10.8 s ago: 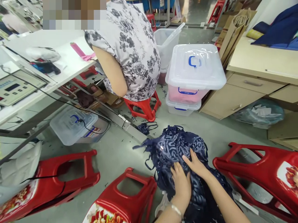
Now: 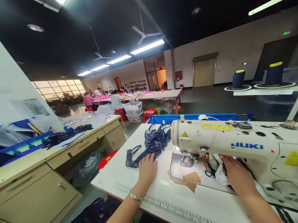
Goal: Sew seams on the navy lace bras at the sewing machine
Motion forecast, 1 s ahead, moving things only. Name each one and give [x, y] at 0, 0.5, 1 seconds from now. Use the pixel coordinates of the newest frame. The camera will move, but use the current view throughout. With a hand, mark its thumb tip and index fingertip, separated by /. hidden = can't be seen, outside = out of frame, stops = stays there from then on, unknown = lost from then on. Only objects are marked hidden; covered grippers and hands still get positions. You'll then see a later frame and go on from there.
left hand: [154, 161]/[154, 154] [155, 154]/[153, 148] [158, 145]/[160, 146]
right hand: [227, 163]/[221, 156] [221, 161]/[219, 154] [220, 163]/[219, 162]

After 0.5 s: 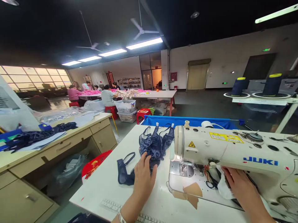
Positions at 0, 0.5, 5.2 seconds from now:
navy lace bra: [155, 144] [151, 140] [161, 152]
left hand: [153, 163]/[151, 156] [156, 151]/[157, 152] [177, 175]/[182, 168]
right hand: [225, 172]/[222, 163] [224, 173]/[222, 171] unknown

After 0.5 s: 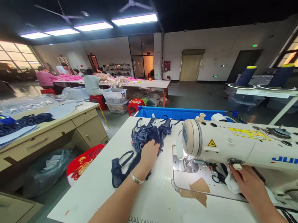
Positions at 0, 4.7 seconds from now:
navy lace bra: [150, 135] [162, 149]
left hand: [157, 147]/[158, 148] [182, 173]/[187, 165]

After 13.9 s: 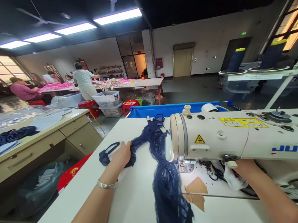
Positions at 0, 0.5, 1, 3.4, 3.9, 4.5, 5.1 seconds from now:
navy lace bra: [165, 173] [165, 173] [165, 173] [168, 179] [169, 179] [164, 179] [157, 139]
navy lace bra: [128, 149] [127, 134] [138, 165] [138, 165] [138, 165] [136, 175] [170, 198]
left hand: [128, 149]/[131, 145] [107, 130]/[109, 126] [163, 211]/[172, 211] [177, 172]/[180, 165] [177, 171]/[180, 166] [134, 163]/[141, 157] [156, 174]/[165, 171]

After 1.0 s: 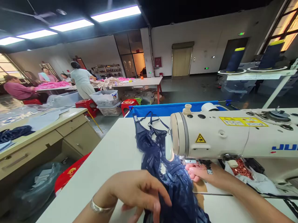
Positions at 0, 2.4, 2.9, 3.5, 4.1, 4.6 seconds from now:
navy lace bra: [176, 177] [169, 178] [170, 179] [165, 178] [157, 138] [157, 138]
navy lace bra: [149, 158] [149, 158] [149, 158] [136, 176] [176, 204] [187, 203]
left hand: [165, 212]/[173, 211] [177, 172]/[181, 165] [177, 171]/[180, 166] [134, 164]/[141, 157] [157, 174]/[166, 171] [178, 175]/[185, 166]

